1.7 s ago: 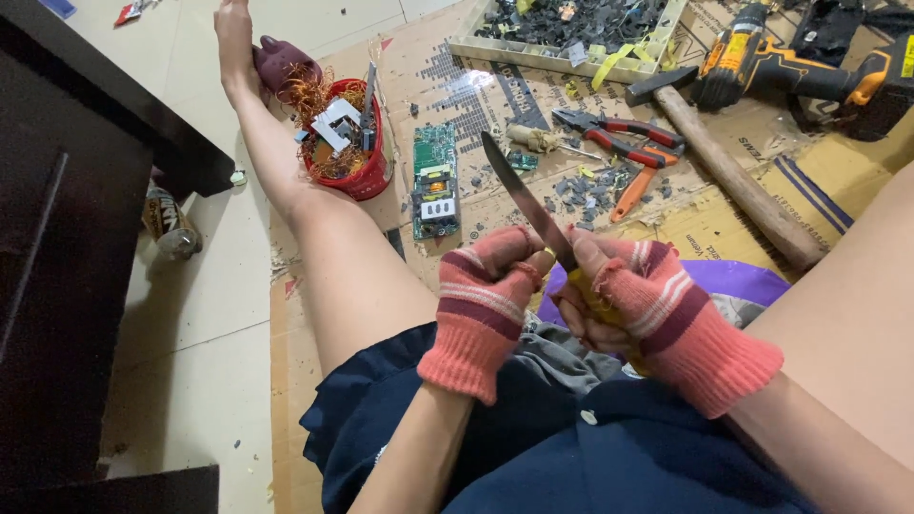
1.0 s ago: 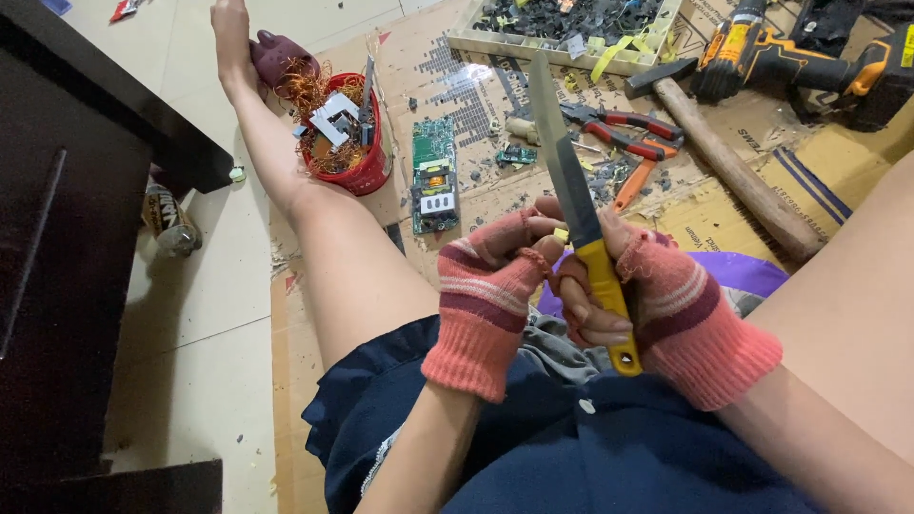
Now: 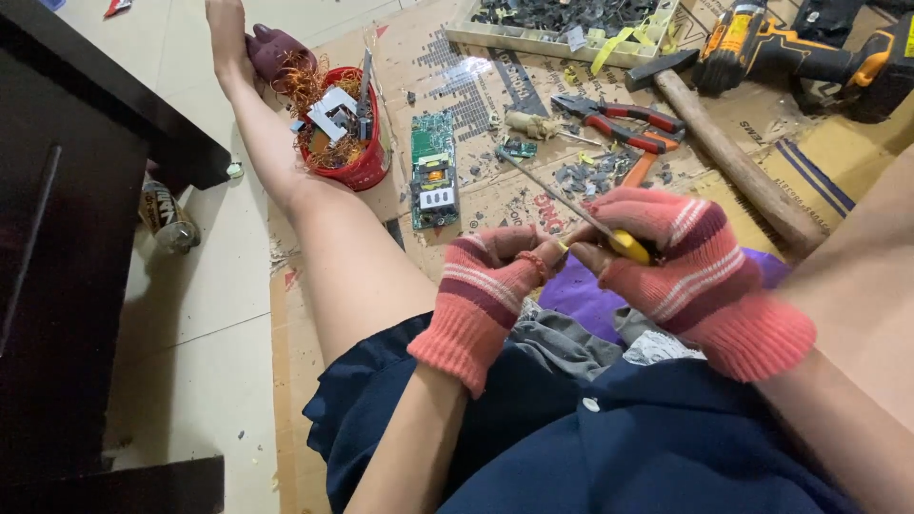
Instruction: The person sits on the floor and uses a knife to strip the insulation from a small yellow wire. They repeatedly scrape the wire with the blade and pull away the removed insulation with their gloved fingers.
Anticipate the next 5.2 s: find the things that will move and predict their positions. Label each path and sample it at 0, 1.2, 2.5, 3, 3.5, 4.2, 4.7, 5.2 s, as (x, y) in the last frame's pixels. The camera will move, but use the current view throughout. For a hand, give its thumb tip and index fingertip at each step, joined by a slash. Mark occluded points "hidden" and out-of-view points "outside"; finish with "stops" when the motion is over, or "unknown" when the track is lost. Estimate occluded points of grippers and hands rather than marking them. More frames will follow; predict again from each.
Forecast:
yellow-handled knife: (607, 233) (631, 213) (574, 204) stops
small yellow-insulated wire piece: (561, 247) (534, 254) (563, 253) (565, 250) (572, 243) (559, 247) (565, 255) (559, 249)
left hand: (553, 253)/(540, 237) (546, 263)/(544, 255) (551, 240)/(553, 239) (559, 238)/(551, 241) (553, 225)/(570, 237) (557, 244)/(558, 241) (561, 256)/(568, 250) (552, 246)/(555, 243)
right hand: (582, 264)/(583, 238) (607, 230)/(597, 218) (584, 264)/(581, 245) (557, 265)/(569, 249) (572, 247)/(568, 233) (563, 249)/(581, 250) (566, 245)/(578, 243) (562, 249)/(580, 253)

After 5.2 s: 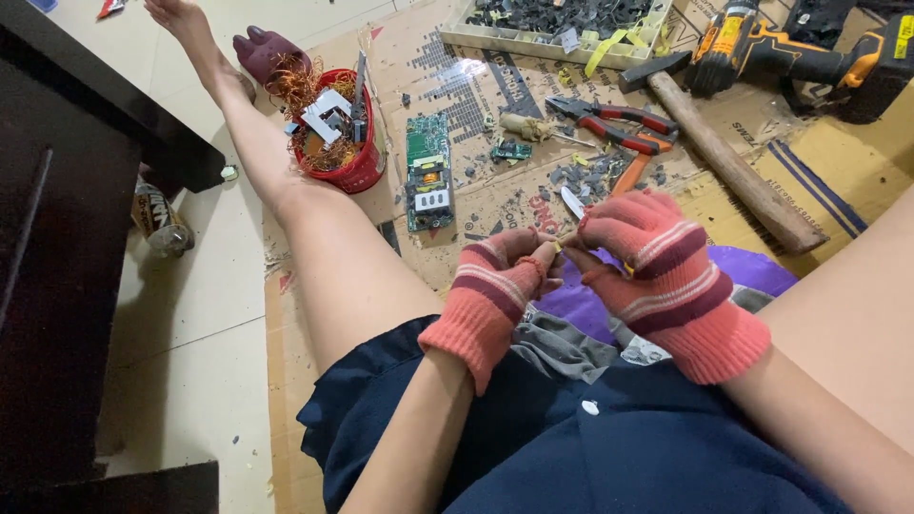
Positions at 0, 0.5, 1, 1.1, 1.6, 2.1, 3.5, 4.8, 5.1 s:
small yellow-insulated wire piece: (557, 247) (559, 251) (567, 248) (568, 246) (574, 235) (559, 249) (558, 240) (541, 241) (523, 231)
left hand: (550, 244)/(553, 241) (554, 250)/(557, 245) (570, 249)/(571, 256) (563, 247)/(568, 253) (567, 230)/(570, 229) (559, 244)/(558, 245) (562, 237)/(551, 240) (537, 236)/(538, 236) (523, 230)/(520, 224)
right hand: (559, 247)/(578, 251) (555, 246)/(576, 253) (561, 251)/(574, 250) (564, 252)/(573, 248) (578, 242)/(578, 242) (558, 245)/(566, 256) (561, 246)/(563, 243) (550, 233)/(552, 235) (518, 241)/(525, 236)

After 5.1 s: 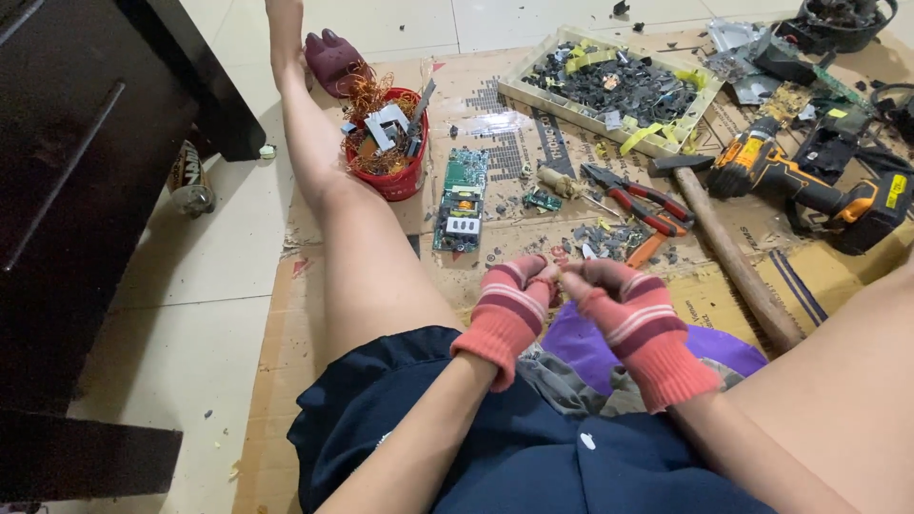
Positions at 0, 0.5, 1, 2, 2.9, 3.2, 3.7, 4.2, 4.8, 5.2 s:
small yellow-insulated wire piece: (558, 268) (570, 281) (574, 289) (574, 276) (578, 292) (584, 286) (586, 280) hidden hidden hidden
left hand: (558, 268)/(552, 262) (553, 275)/(565, 277) (583, 285)/(576, 281) (580, 282)/(572, 279) (589, 299)/(588, 304) (575, 293)/(589, 290) (578, 287)/(582, 291) (535, 241)/(535, 251) (556, 252)/(559, 262) (560, 250)/(557, 260)
right hand: (557, 275)/(559, 273) (571, 283)/(569, 284) (579, 278)/(576, 282) (589, 279)/(595, 273) (631, 273)/(630, 266) (647, 261)/(643, 253) (613, 267)/(611, 266) (698, 193)/(692, 199) (743, 87)/(749, 73) (690, 136)/(690, 118)

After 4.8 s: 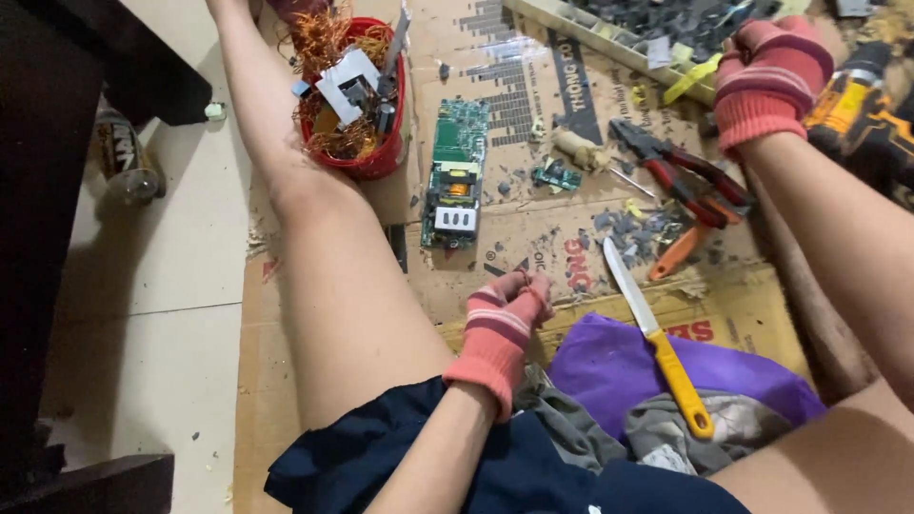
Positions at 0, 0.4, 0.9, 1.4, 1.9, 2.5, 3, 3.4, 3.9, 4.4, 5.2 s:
small yellow-insulated wire piece: hidden hidden (571, 283) (581, 284) (584, 295) (585, 302) (553, 275) (548, 288) (542, 302) (533, 305) (540, 298)
left hand: (541, 278)/(546, 288) (545, 277)/(545, 284) (570, 272)/(571, 279) (576, 282)/(595, 279) (578, 291)/(574, 294) (584, 310)/(585, 319) (548, 277)/(566, 277) (533, 272)/(543, 278) (540, 284)/(547, 290) (520, 281)/(526, 292) (515, 283)/(506, 309)
right hand: (738, 49)/(743, 32) (684, 111)/(683, 90) (586, 273)/(576, 269) (598, 303)/(585, 279) (602, 308)/(606, 292) (630, 288)/(633, 278) (637, 218)/(627, 217) (659, 128)/(646, 110) (539, 320)/(547, 292) (548, 318)/(547, 307) (562, 285)/(560, 283)

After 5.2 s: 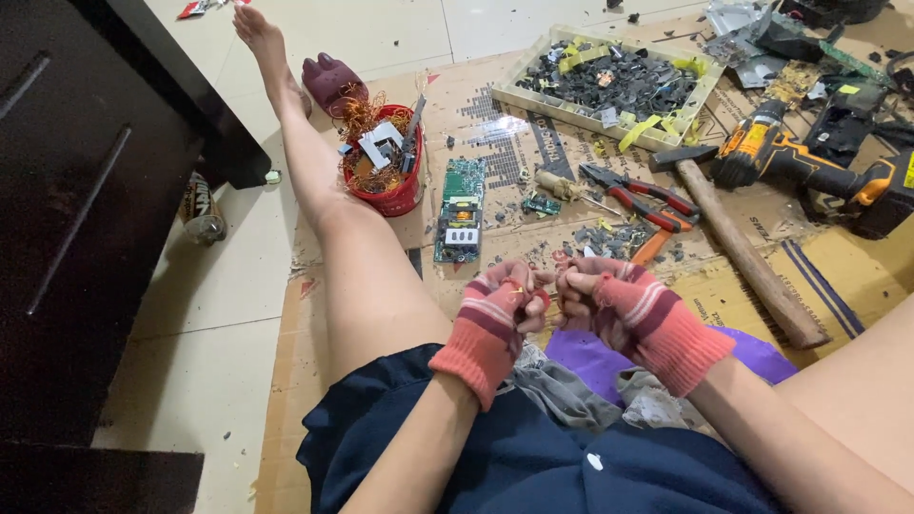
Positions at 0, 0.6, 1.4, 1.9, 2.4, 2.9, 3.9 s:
small yellow-insulated wire piece: (551, 286) hidden hidden (599, 258) (624, 252) (631, 256) (575, 276)
left hand: (528, 270)/(519, 291) (479, 246)/(482, 254) (498, 290)/(504, 299) (540, 273)/(547, 266) (553, 264)/(556, 260) (568, 258)/(568, 261) (579, 278)/(575, 263)
right hand: (572, 274)/(570, 274) (558, 305)/(556, 321) (587, 253)/(579, 280) (602, 238)/(594, 256) (636, 235)/(633, 266) (642, 223)/(632, 272) (576, 295)/(574, 285)

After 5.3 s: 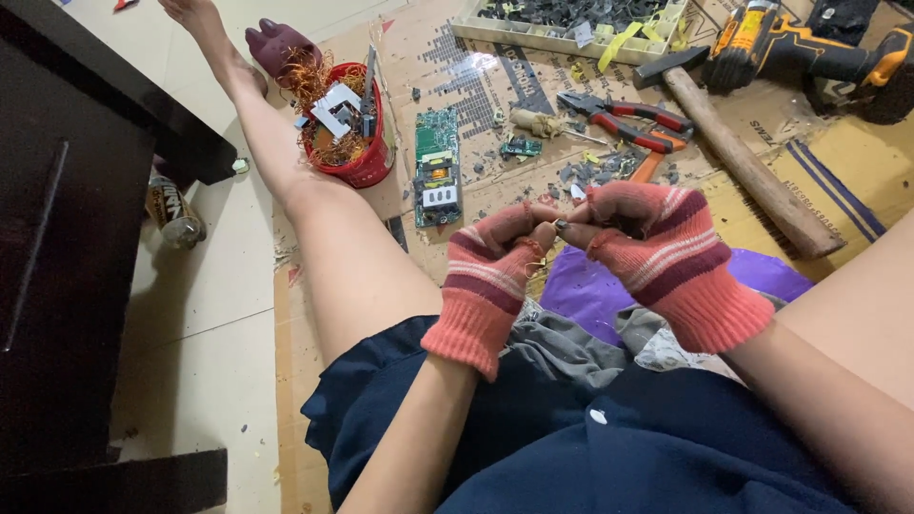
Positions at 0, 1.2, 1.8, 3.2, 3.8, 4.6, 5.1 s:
small yellow-insulated wire piece: (558, 226) (568, 224) (539, 208) (540, 218) (545, 233) hidden hidden
left hand: (556, 230)/(562, 215) (567, 225)/(572, 214) (535, 204)/(535, 205) (531, 222)/(544, 206) (546, 224)/(541, 225) (573, 268)/(582, 264) (525, 246)/(524, 234)
right hand: (566, 236)/(576, 224) (574, 234)/(582, 222) (593, 174)/(581, 193) (585, 209)/(582, 210) (581, 208)/(579, 207) (630, 182)/(614, 165) (649, 153)/(650, 150)

